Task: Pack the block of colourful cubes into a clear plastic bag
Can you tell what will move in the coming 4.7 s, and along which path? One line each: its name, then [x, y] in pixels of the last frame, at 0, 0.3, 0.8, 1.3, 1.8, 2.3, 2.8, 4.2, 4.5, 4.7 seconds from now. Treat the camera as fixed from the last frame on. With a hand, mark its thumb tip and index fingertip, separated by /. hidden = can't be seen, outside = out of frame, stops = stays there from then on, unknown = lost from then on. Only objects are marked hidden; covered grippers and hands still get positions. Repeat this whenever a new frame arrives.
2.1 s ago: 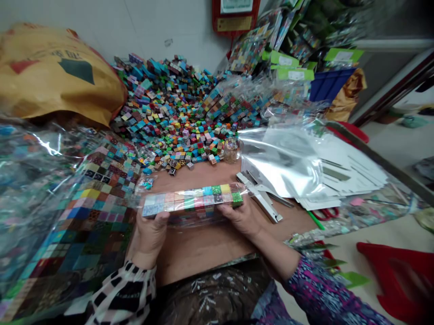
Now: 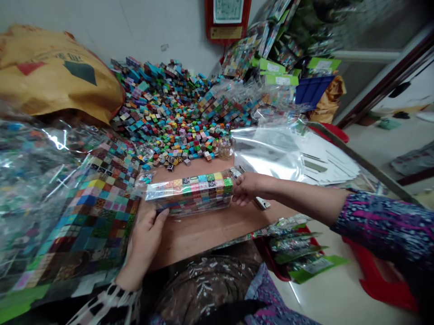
right hand: [229, 196]/[231, 196] [225, 201]/[228, 199] [226, 198]/[228, 199] [233, 197]/[231, 202] [233, 200]/[230, 205] [232, 199]/[230, 204] [230, 200]/[229, 206] [235, 199]/[232, 203] stops

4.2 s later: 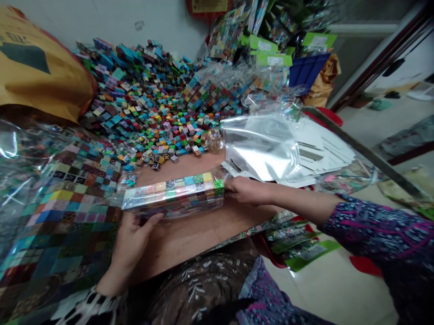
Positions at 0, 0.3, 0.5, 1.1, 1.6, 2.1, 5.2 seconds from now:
block of colourful cubes: [175, 197] [175, 196] [175, 196] [178, 197] [183, 196] [194, 195] [199, 205]
clear plastic bag: [174, 196] [174, 195] [174, 195] [178, 197] [182, 196] [194, 196] [199, 207]
right hand: [226, 198]/[224, 203] [227, 198]/[225, 204] [223, 198]/[224, 201] [217, 197]/[222, 202] [219, 200]/[221, 203] [221, 199]/[221, 204] [226, 210]/[234, 217]

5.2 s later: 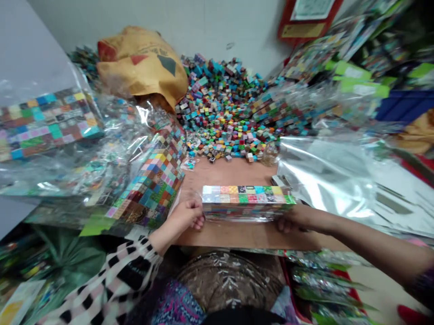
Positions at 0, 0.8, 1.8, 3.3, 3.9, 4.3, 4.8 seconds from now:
block of colourful cubes: [247, 201] [236, 200] [236, 201] [244, 195] stops
clear plastic bag: [246, 203] [235, 202] [235, 202] [244, 197] stops
left hand: [205, 212]/[203, 210] [209, 209]/[203, 206] [210, 209]/[204, 208] [215, 199]/[205, 181] [217, 198]/[207, 181] [215, 200]/[205, 182] [213, 202]/[205, 184]
right hand: [272, 216]/[277, 226] [279, 218]/[278, 222] [281, 213]/[268, 205] [300, 194]/[294, 196] [293, 205]/[295, 187] [306, 192]/[302, 189] [299, 199]/[301, 186]

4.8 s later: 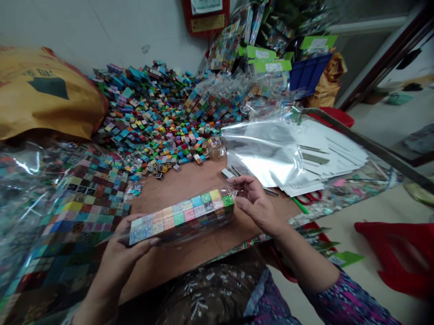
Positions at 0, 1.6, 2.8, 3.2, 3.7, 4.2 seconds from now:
block of colourful cubes: [183, 218] [182, 218] [184, 219] [188, 218] [192, 218] [186, 219]
clear plastic bag: [184, 219] [183, 219] [184, 220] [189, 220] [193, 221] [187, 220]
left hand: [156, 238]/[144, 219] [160, 240]/[145, 212] [167, 236]/[157, 220] [157, 243]/[146, 213] [157, 242]/[150, 221] [157, 237]/[153, 219]
right hand: [232, 199]/[234, 183] [220, 224]/[215, 192] [218, 221]/[215, 200] [224, 220]/[220, 188] [229, 216]/[225, 192] [226, 216]/[221, 195]

